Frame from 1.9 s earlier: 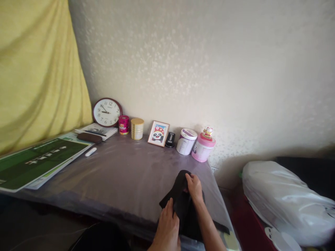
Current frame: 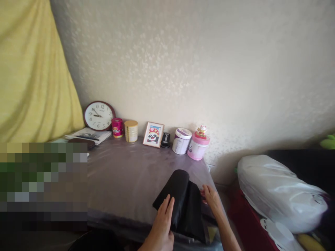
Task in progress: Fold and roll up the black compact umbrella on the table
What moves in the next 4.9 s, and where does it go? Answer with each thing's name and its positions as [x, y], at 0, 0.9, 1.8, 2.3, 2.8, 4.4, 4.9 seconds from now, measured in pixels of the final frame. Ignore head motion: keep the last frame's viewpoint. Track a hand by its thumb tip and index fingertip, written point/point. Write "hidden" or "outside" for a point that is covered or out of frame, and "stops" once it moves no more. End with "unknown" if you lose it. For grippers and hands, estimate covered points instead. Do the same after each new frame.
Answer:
left hand: [166, 236]/[174, 198] [163, 233]/[172, 198] [167, 240]/[172, 201] [164, 233]/[166, 203] [173, 226]/[176, 200] [166, 225]/[168, 192] [170, 225]/[167, 195]
right hand: [204, 185]/[201, 189] [201, 191]/[201, 198] [182, 171]/[181, 174] [175, 173]/[175, 175] [170, 180]/[167, 184] [205, 184]/[197, 184] unknown

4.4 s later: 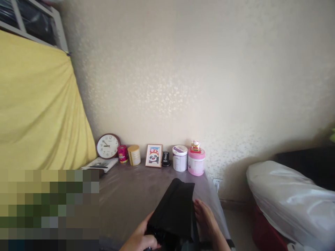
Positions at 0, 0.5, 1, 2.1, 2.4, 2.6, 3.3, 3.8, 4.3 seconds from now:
black compact umbrella: [174, 213] [177, 217] [180, 222] [177, 221] [177, 221] [176, 221] [176, 219] [179, 222] [179, 221]
left hand: [154, 243]/[161, 211] [160, 245]/[161, 215] outside/[164, 218] outside/[165, 220] outside/[166, 222] outside/[163, 229] outside/[170, 223] outside/[168, 222] outside/[167, 220]

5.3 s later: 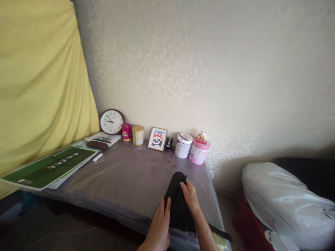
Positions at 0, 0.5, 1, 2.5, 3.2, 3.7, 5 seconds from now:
left hand: [163, 235]/[168, 200] [163, 232]/[167, 205] [169, 220]/[171, 204] [168, 228]/[168, 197] [162, 231]/[167, 198] [162, 229]/[166, 198] [161, 225]/[167, 197]
right hand: [182, 182]/[181, 185] [173, 182]/[175, 179] [169, 186]/[166, 192] [194, 190]/[191, 193] [179, 186]/[180, 182] [173, 185]/[174, 181] [168, 184]/[165, 182]

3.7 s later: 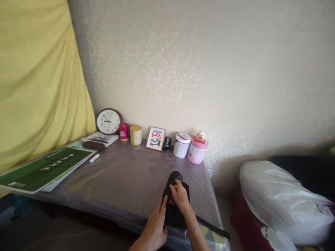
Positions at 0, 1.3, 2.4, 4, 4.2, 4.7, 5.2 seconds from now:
black compact umbrella: [174, 198] [173, 197] [172, 198] [168, 196] stops
left hand: [161, 230]/[165, 198] [159, 226]/[165, 197] [160, 224]/[159, 199] [160, 220]/[158, 198] [160, 220]/[158, 198] [158, 219]/[158, 193] [157, 222]/[160, 199]
right hand: [172, 185]/[172, 180] [167, 184]/[163, 182] [177, 174]/[177, 171] unknown

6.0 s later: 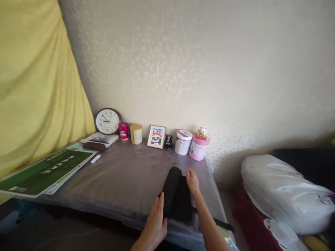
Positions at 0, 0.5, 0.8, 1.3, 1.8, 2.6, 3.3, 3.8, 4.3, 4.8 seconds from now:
left hand: [163, 219]/[161, 195] [163, 217]/[161, 193] [164, 218]/[162, 193] [164, 219]/[162, 194] [162, 219]/[165, 190] [161, 219]/[170, 196] [160, 218]/[164, 194] [160, 217]/[163, 192] [160, 216]/[163, 192] [159, 221]/[166, 194]
right hand: [186, 172]/[184, 170] [183, 184]/[183, 182] [180, 183]/[181, 179] [172, 182]/[173, 177] [171, 184]/[173, 178] [170, 186]/[169, 179] [168, 172]/[164, 171] [183, 177]/[182, 175] [176, 184]/[176, 178] [180, 176]/[178, 177]

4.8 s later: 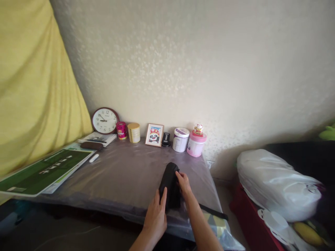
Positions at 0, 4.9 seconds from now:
black compact umbrella: [170, 186] [180, 200]
left hand: [158, 214]/[164, 189] [178, 237]/[172, 198]
right hand: [177, 171]/[176, 173] [179, 189]/[180, 188]

